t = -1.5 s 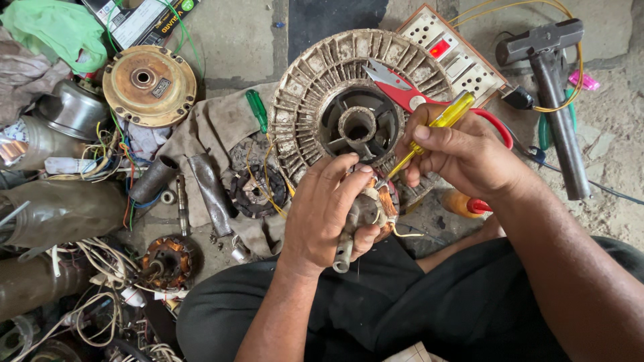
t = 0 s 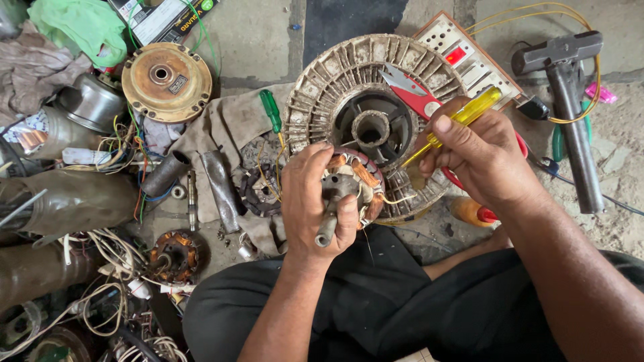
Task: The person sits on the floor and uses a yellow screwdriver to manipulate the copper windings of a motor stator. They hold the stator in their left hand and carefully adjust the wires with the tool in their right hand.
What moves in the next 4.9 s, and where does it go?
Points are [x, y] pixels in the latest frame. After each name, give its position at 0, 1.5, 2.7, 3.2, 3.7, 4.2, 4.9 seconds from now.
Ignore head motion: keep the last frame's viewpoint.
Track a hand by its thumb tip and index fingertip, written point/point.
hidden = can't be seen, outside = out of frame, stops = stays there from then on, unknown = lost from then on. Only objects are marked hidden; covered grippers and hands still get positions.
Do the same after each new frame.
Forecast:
copper-wound motor stator with shaft: [345, 191] [338, 190] [327, 183] [316, 182] [309, 177] [310, 175] [308, 170]
yellow screwdriver: [458, 123] [456, 124] [464, 119] [449, 133] [435, 148] [420, 163] [416, 160]
left hand: [356, 195]/[326, 149] [339, 187]/[315, 147] [320, 163]/[303, 144] [322, 161]/[290, 151] [313, 159]/[279, 154] [322, 160]/[281, 154] [322, 164]/[278, 152]
right hand: [444, 123]/[433, 130] [438, 127]/[430, 132] [451, 118]/[437, 123] [428, 138]/[420, 141] [409, 161]/[402, 150] [398, 180]/[391, 165] [395, 172]/[387, 160]

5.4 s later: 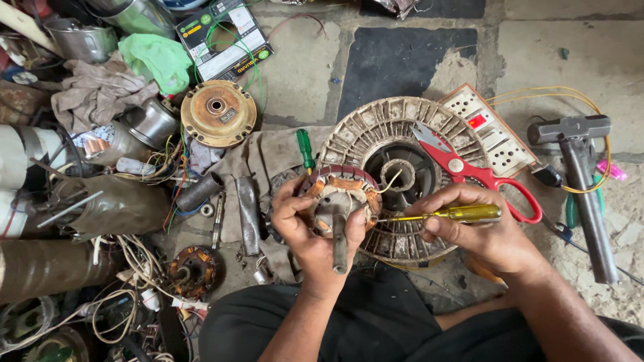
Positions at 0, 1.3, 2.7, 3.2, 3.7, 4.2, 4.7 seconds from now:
copper-wound motor stator with shaft: [340, 203] [390, 200] [383, 220] [393, 227] [393, 226] [387, 221] [390, 220]
yellow screwdriver: [448, 214] [449, 206] [591, 222] [474, 293] [466, 291] [466, 285] [464, 277]
left hand: [363, 212]/[307, 200] [419, 279]/[359, 179] [369, 217]/[367, 189] [379, 233]/[378, 204] [379, 233]/[380, 203] [370, 227]/[370, 197] [371, 225]/[372, 197]
right hand: [432, 223]/[426, 212] [426, 211]/[410, 188] outside/[582, 194] [451, 281]/[458, 267] [444, 281]/[452, 266] [448, 276]/[448, 259] [443, 269]/[444, 250]

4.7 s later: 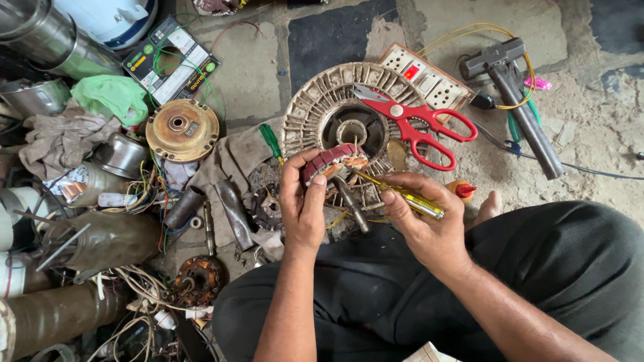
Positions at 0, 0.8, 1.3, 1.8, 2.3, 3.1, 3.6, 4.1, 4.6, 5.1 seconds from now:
copper-wound motor stator with shaft: [335, 168] [337, 167] [337, 168] [336, 168] [329, 165] [325, 166] [325, 167] [325, 167] [330, 163] [327, 157]
yellow screwdriver: [406, 196] [398, 200] [400, 204] [399, 198] [409, 204] [406, 208] [415, 204] [437, 190] [370, 210] [355, 250]
left hand: [320, 176]/[315, 153] [321, 176]/[318, 153] [322, 175]/[318, 153] [320, 176]/[318, 153] [312, 171]/[312, 147] [294, 174]/[306, 140] [295, 169]/[308, 140] [289, 163]/[300, 135] [299, 165]/[305, 134] [296, 159]/[297, 131]
right hand: [387, 195]/[386, 180] [379, 203]/[382, 185] [381, 204]/[381, 190] [382, 201]/[383, 183] [394, 199]/[392, 188] [394, 203]/[389, 195] [405, 198]/[399, 189] [434, 182]/[426, 176] [358, 215]/[358, 196] [343, 240]/[338, 230]

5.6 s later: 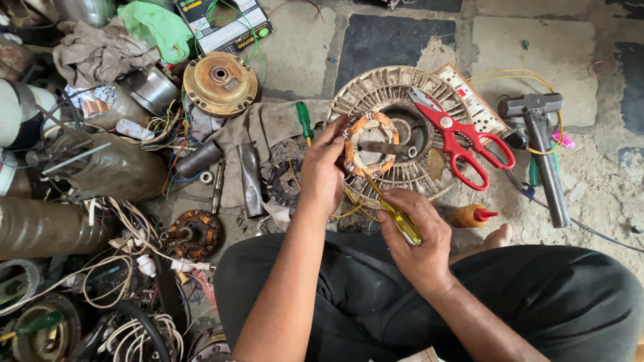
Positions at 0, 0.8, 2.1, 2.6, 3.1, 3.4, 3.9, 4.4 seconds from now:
yellow screwdriver: [394, 213] [392, 210] [385, 209] [399, 210] [395, 204] [399, 210] [414, 199] [414, 194]
right hand: [382, 213]/[387, 197] [378, 208]/[384, 193] [371, 206]/[375, 190] [386, 207]/[394, 193] [380, 202]/[385, 187] [390, 206]/[388, 200] [409, 195]/[406, 186] [404, 188]/[406, 179]

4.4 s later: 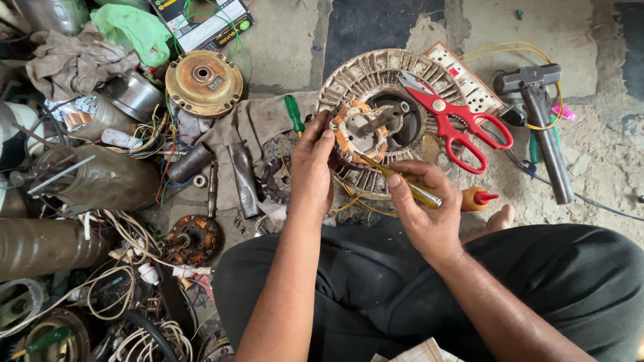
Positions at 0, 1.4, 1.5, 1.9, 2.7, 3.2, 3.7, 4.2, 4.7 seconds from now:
yellow screwdriver: [404, 183] [417, 172] [417, 174] [409, 185] [393, 206] [383, 211] [384, 211] [370, 214] [376, 214]
left hand: [329, 132]/[329, 111] [332, 134]/[330, 113] [332, 134]/[330, 113] [335, 136]/[332, 114] stops
right hand: [393, 178]/[395, 168] [413, 168]/[409, 160] [410, 170]/[408, 161] [395, 183]/[397, 173] [378, 197]/[381, 185] [369, 202]/[370, 189] [371, 203]/[371, 190] [363, 210]/[359, 194] [364, 209]/[362, 192]

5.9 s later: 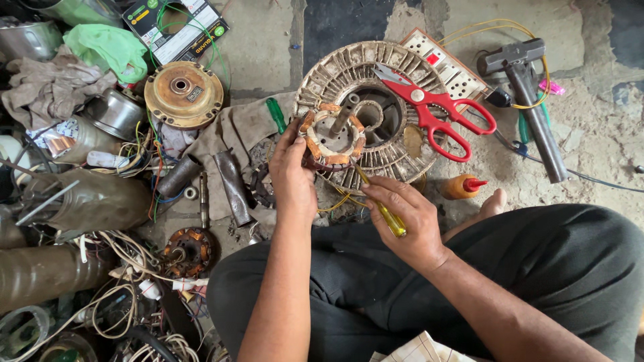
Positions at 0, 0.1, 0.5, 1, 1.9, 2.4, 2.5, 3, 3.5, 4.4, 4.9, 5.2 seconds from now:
yellow screwdriver: [383, 206] [384, 206] [383, 204] [383, 206] [427, 167] [427, 156] [423, 156] [419, 158] [417, 157] [418, 159] stops
right hand: [370, 204]/[366, 187] [371, 204]/[366, 186] [371, 205]/[366, 184] [371, 207]/[366, 186] [411, 161]/[414, 153] [418, 150]/[415, 148] [416, 152]/[412, 148] [416, 154]/[408, 149] [412, 155]/[406, 147] [413, 155]/[402, 147] [413, 155]/[400, 148] [410, 156]/[404, 152]

